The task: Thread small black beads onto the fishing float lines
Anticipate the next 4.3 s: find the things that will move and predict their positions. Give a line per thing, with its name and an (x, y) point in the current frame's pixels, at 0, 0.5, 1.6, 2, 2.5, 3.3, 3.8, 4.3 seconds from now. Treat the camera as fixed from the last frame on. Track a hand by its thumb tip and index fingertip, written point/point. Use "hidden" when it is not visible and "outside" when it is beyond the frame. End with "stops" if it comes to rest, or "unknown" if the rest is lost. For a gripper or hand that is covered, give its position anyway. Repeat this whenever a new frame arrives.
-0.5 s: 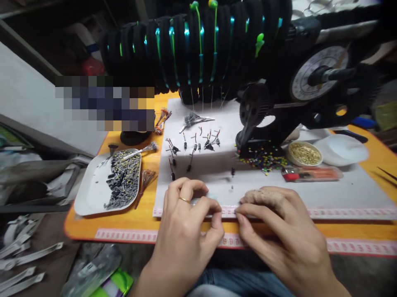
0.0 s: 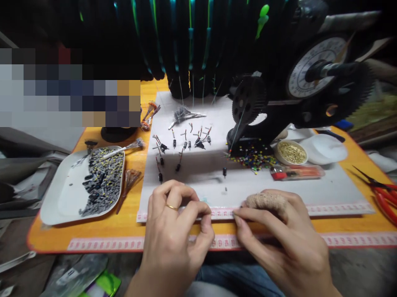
thin fishing line with black float holder and beads: (225, 172) (232, 174) (249, 186) (275, 232) (262, 235) (259, 229) (251, 214) (257, 225)
left hand: (199, 212)/(208, 216) (197, 212)/(207, 215) (208, 245)/(224, 259) outside outside (317, 288)/(310, 284) outside outside
right hand: (243, 214)/(237, 213) (251, 216)/(245, 215) (260, 241)/(258, 244) outside outside outside outside unknown

